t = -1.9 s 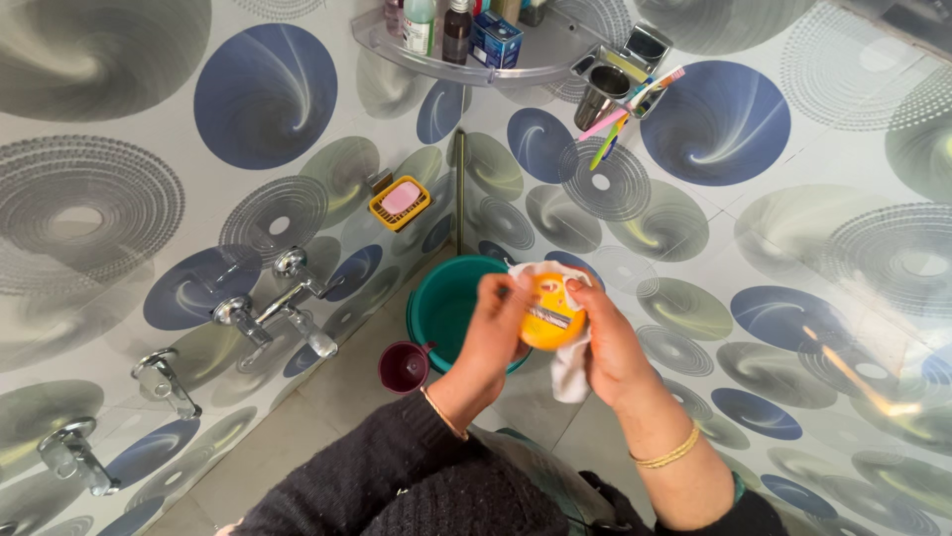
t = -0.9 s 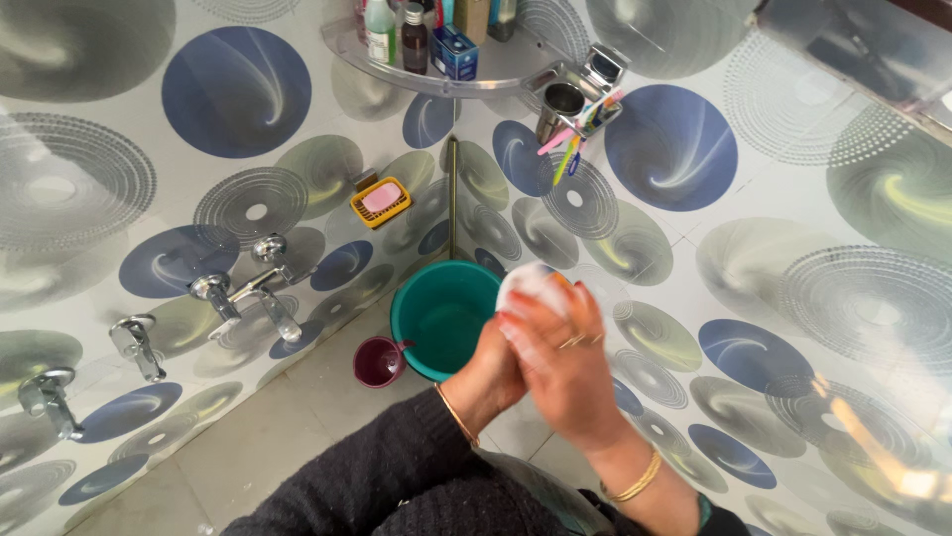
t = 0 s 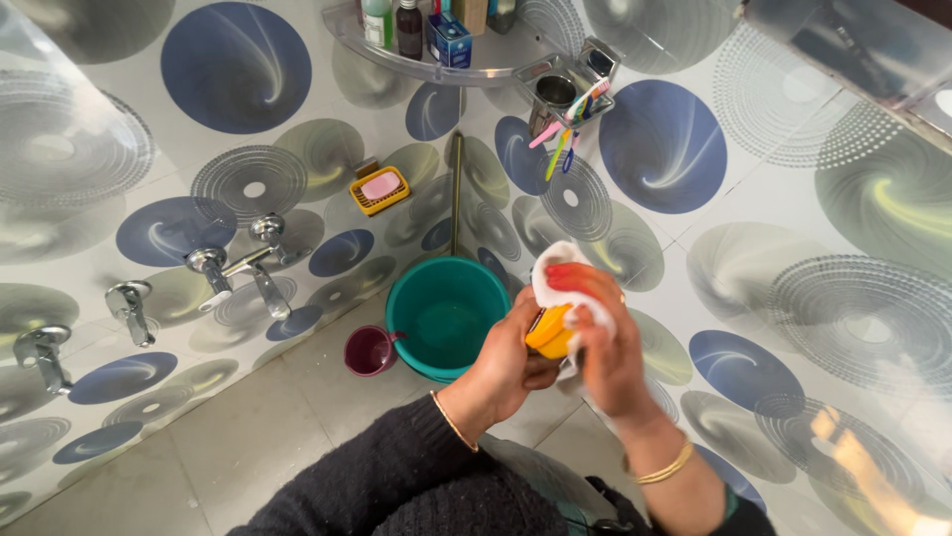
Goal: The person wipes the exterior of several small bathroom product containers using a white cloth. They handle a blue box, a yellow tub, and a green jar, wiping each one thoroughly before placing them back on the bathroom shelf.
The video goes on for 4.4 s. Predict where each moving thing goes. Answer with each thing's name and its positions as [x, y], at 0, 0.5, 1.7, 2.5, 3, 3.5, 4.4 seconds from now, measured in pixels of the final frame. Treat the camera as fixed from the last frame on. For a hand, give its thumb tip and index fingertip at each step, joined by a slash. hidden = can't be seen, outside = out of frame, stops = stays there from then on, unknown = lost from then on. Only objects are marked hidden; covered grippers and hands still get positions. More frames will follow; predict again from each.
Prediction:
yellow round tub: [550, 331] [539, 352] [569, 359] [577, 346] [582, 338] [581, 314] [525, 299]
white cloth: [567, 290] [563, 324] [595, 332] [536, 316] [592, 385] [604, 354] [548, 303]
left hand: [534, 299]/[558, 296] [534, 294]/[567, 324] [543, 301]/[593, 337] [533, 297]/[566, 293] [562, 299]/[581, 300] [571, 304]/[587, 280] [491, 254]/[548, 260]
right hand: [592, 313]/[561, 279] [553, 352]/[558, 341] [592, 346]/[590, 327] [529, 362]/[521, 329] [608, 299]/[575, 293] [621, 299]/[587, 298] [539, 373]/[553, 287]

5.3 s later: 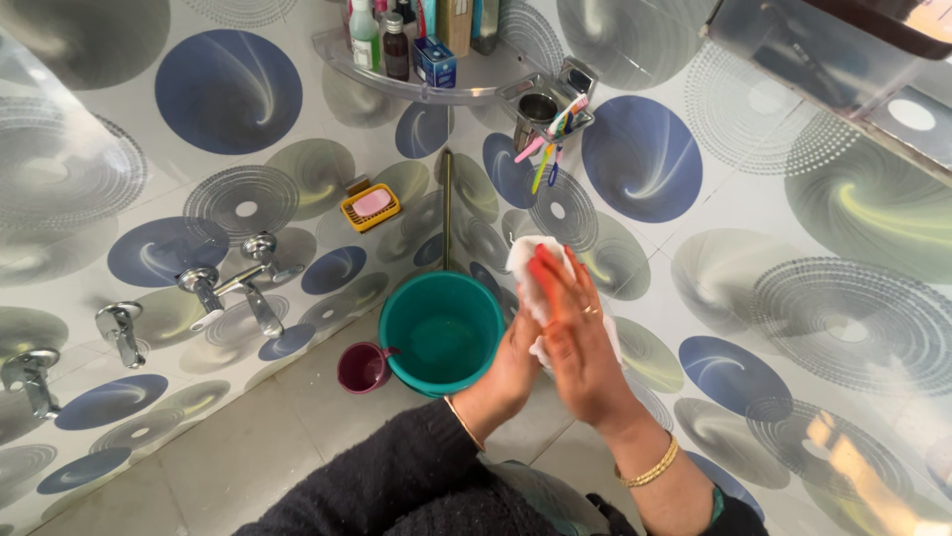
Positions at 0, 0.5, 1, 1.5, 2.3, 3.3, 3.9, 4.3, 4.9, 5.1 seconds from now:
yellow round tub: [528, 323] [532, 331] [555, 319] [583, 324] [574, 337] [559, 308] [552, 308] [551, 322] [552, 326] [581, 332]
white cloth: [535, 275] [532, 277] [604, 338] [599, 364] [596, 370] [584, 379] [564, 271] [533, 283] [527, 292] [564, 287]
left hand: [525, 298]/[559, 276] [507, 281]/[556, 274] [501, 275]/[558, 283] [600, 355]/[583, 293] [604, 368]/[578, 301] [574, 350]/[565, 273] [548, 290]/[550, 277] [529, 287]/[551, 274] [529, 297]/[557, 284] [532, 307]/[569, 287]
right hand: [554, 331]/[533, 273] [536, 347]/[534, 272] [638, 283]/[587, 297] [629, 288]/[595, 290] [606, 290]/[580, 281] [603, 291]/[556, 304] [585, 277]/[572, 255] [564, 309]/[549, 284] [571, 310]/[555, 295] [619, 286]/[580, 283]

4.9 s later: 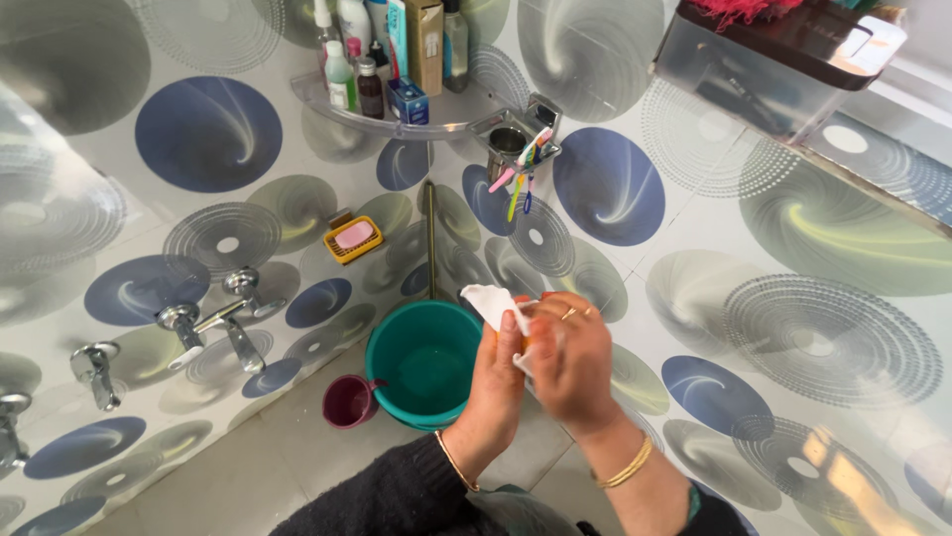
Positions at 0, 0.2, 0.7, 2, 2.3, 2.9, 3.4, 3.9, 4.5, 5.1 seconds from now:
yellow round tub: [527, 342] [552, 348] [494, 348] [382, 383] [404, 387] [398, 379] [354, 355] [359, 387] [367, 417] [356, 396]
white cloth: [497, 310] [535, 304] [457, 310] [348, 332] [418, 318] [443, 329] [416, 339] [463, 320] [457, 369] [434, 333]
left hand: [502, 315]/[531, 302] [503, 324]/[540, 304] [452, 316]/[490, 293] [368, 338]/[406, 326] [372, 343]/[419, 354] [409, 360]/[422, 351] [364, 351]/[374, 310] [362, 341]/[387, 346] [396, 363]/[431, 362] [369, 347]/[389, 317]
right hand: [539, 326]/[525, 312] [587, 302]/[551, 300] [509, 314]/[495, 307] [356, 367]/[359, 348] [456, 332]/[442, 321] [464, 317]/[461, 318] [477, 335]/[488, 304] [504, 311]/[505, 286] [473, 364]/[466, 315] [461, 378]/[460, 318]

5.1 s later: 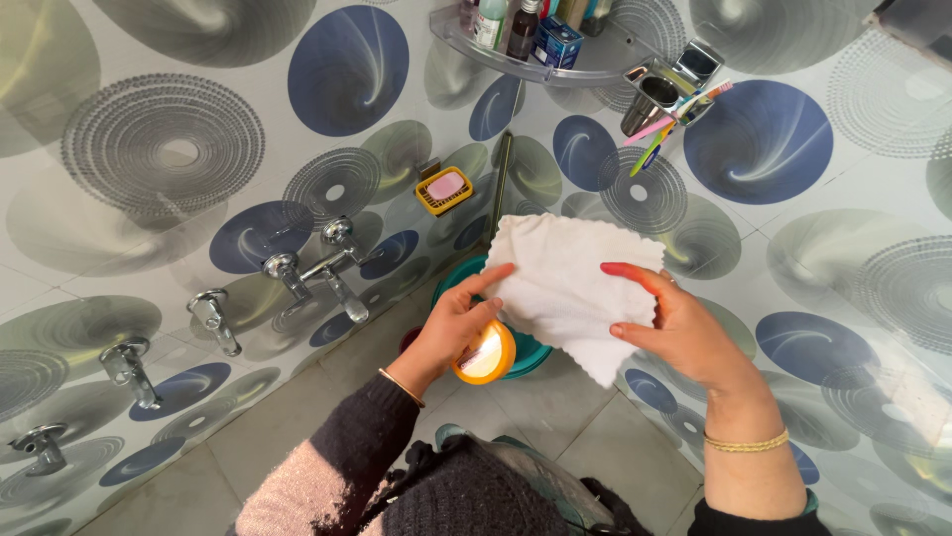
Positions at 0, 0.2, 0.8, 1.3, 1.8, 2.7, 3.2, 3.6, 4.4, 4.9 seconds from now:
yellow round tub: [485, 353] [483, 344] [477, 372] [507, 392] [512, 389] [505, 387] [500, 380] [505, 376] [605, 336] [627, 379]
white cloth: [573, 290] [555, 287] [573, 312] [550, 327] [543, 310] [552, 338] [544, 334] [546, 329] [653, 365] [668, 388]
left hand: [499, 304]/[513, 274] [492, 294]/[493, 262] [503, 307]/[504, 313] [531, 318]/[536, 313] [532, 319]/[538, 300] [539, 325]/[538, 323] [528, 321]/[535, 322] [526, 320]/[528, 314] [592, 354]/[599, 296] [600, 333]/[651, 346]
right hand: [611, 335]/[603, 276] [599, 324]/[600, 283] [639, 270]/[640, 263] [542, 308]/[556, 292] [565, 315]/[573, 292] [551, 346]/[565, 306] [534, 361]/[544, 319] [552, 347]/[553, 327] [659, 358]/[655, 340] [664, 404]/[668, 380]

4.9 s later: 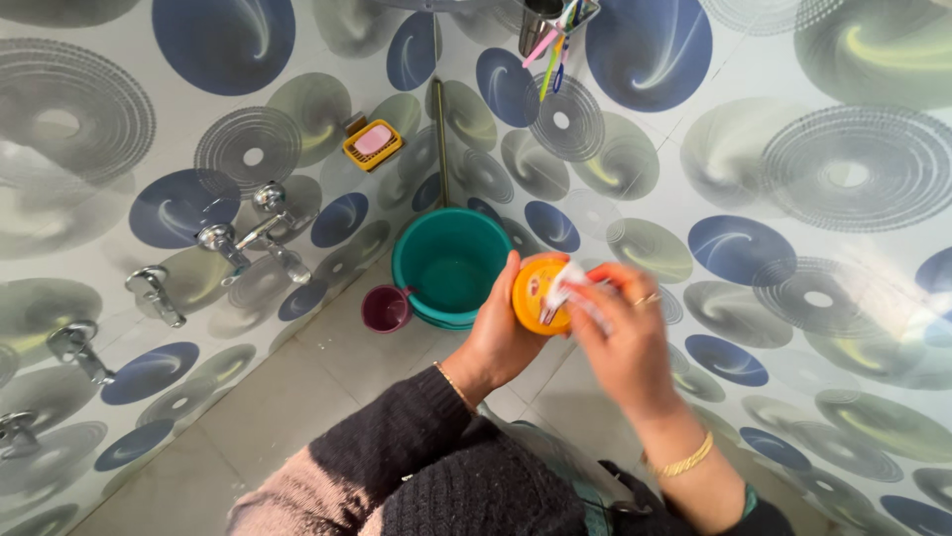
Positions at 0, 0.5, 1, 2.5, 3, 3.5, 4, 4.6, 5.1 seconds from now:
yellow round tub: [544, 293] [573, 308] [579, 326] [561, 307] [557, 315] [555, 313] [562, 320] [541, 289] [563, 296]
white cloth: [574, 292] [569, 349] [608, 353] [546, 317] [554, 275] [550, 271] [550, 276] [611, 283] [594, 259]
left hand: [514, 253]/[564, 258] [544, 268]/[596, 279] [551, 282]/[603, 293] [531, 278]/[579, 284] [527, 276]/[567, 270] [521, 282]/[559, 270] [520, 289]/[566, 283] [509, 272]/[554, 272] [533, 273]/[568, 271]
right hand: [572, 308]/[571, 284] [582, 370]/[580, 355] [611, 367]/[615, 349] [563, 346]/[551, 327] [573, 304]/[562, 282] [569, 298]/[558, 276] [572, 300]/[562, 282] [624, 277]/[610, 258] [599, 274]/[598, 259]

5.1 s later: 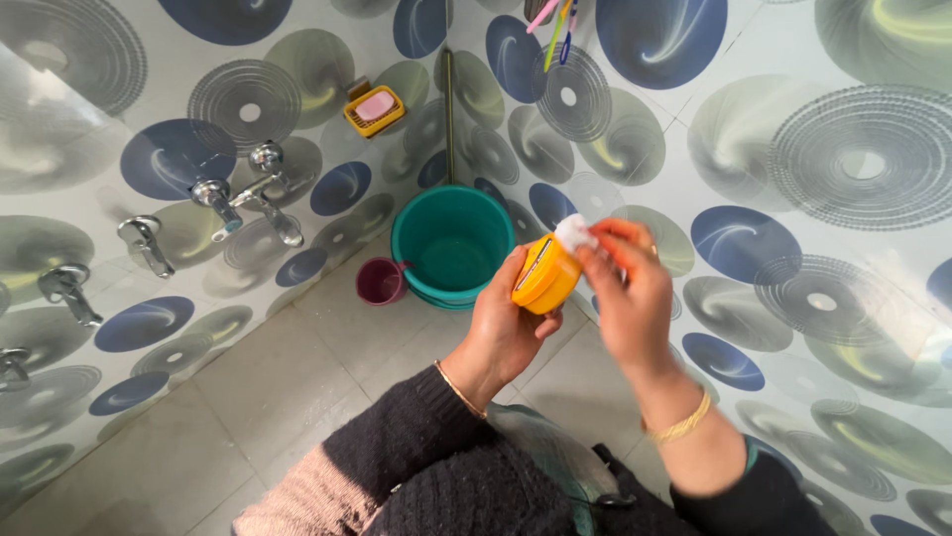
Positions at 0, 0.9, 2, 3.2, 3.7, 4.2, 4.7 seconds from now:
yellow round tub: [546, 274] [554, 280] [546, 274] [538, 255] [546, 268] [558, 275] [551, 276]
white cloth: [577, 235] [585, 229] [573, 249] [546, 268] [592, 246] [592, 247] [581, 265]
left hand: [518, 247]/[553, 248] [528, 244]/[565, 248] [518, 243]/[549, 245] [518, 245]/[542, 242] [523, 227]/[534, 241] [531, 235]/[564, 238] [529, 228]/[566, 234]
right hand: [581, 251]/[581, 236] [599, 246]/[594, 237] [579, 264]/[585, 230] [539, 287]/[539, 263] [581, 255]/[581, 224] [582, 257]/[590, 223] [583, 278]/[581, 236]

